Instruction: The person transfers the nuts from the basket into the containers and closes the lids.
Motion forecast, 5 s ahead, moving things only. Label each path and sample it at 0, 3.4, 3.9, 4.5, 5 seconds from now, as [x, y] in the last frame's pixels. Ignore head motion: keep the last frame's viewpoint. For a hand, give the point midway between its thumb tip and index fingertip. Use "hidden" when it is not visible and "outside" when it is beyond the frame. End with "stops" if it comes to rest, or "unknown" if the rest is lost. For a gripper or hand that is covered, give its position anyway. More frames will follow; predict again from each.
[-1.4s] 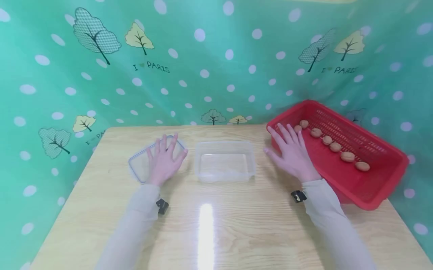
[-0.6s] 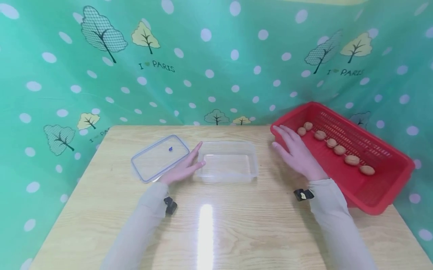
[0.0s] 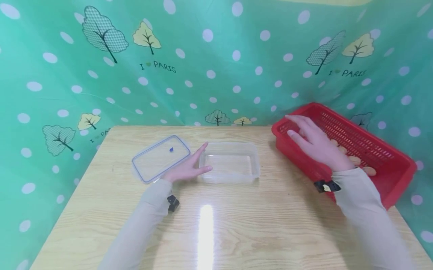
walnut: [369, 171] [369, 171] [354, 162] [336, 154] [332, 149]
walnut: [354, 160] [354, 160] [346, 155] [331, 146] [329, 147]
right hand: [286, 127] [356, 159] [352, 161] [337, 153] [335, 149]

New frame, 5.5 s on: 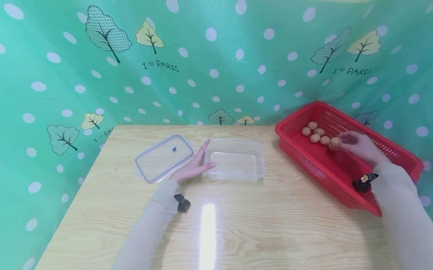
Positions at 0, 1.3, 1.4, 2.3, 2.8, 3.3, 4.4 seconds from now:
walnut: [336, 142] [307, 128] [304, 128] [268, 137] [254, 144] [235, 152] [218, 168]
right hand: [337, 140] [308, 127] [304, 128] [267, 136] [253, 144] [233, 152] [215, 171]

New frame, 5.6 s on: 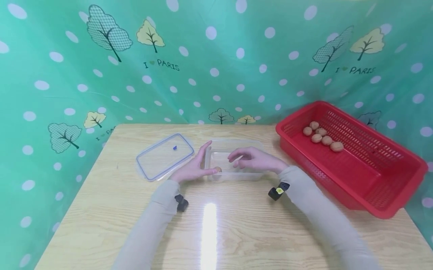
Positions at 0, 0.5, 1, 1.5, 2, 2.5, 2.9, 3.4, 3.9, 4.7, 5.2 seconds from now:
right hand: [230, 163] [243, 166] [257, 165] [281, 149] [300, 142] [317, 134] [327, 134] [333, 136] unknown

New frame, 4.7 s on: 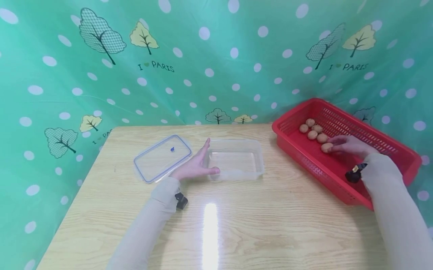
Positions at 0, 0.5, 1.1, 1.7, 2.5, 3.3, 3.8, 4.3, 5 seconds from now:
walnut: [327, 148] [328, 137] [323, 127] [306, 122] [280, 129] [249, 145] [233, 155] [218, 163] [213, 161]
right hand: [327, 147] [331, 136] [326, 128] [310, 121] [280, 128] [249, 145] [231, 156] [215, 163] [213, 161]

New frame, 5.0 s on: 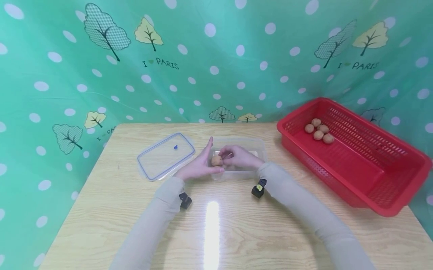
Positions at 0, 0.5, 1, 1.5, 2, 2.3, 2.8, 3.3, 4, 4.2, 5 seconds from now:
right hand: [217, 160] [218, 161] [226, 154] [240, 150] [254, 145] [264, 141] [282, 134] [299, 129] [315, 130] [318, 131] [326, 133]

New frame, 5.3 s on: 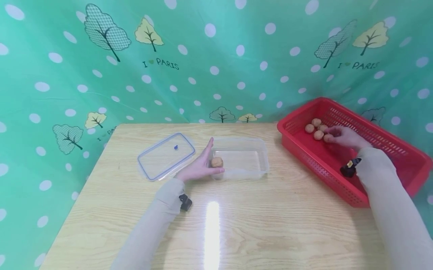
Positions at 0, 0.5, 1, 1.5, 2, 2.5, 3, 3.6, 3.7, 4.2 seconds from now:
walnut: [328, 138] [325, 140] [324, 134] [319, 125] [315, 122] [310, 119] [295, 120] [275, 129] [271, 131] [258, 137]
right hand: [325, 135] [324, 140] [324, 134] [320, 127] [316, 123] [311, 118] [294, 119] [274, 128] [270, 130] [257, 136]

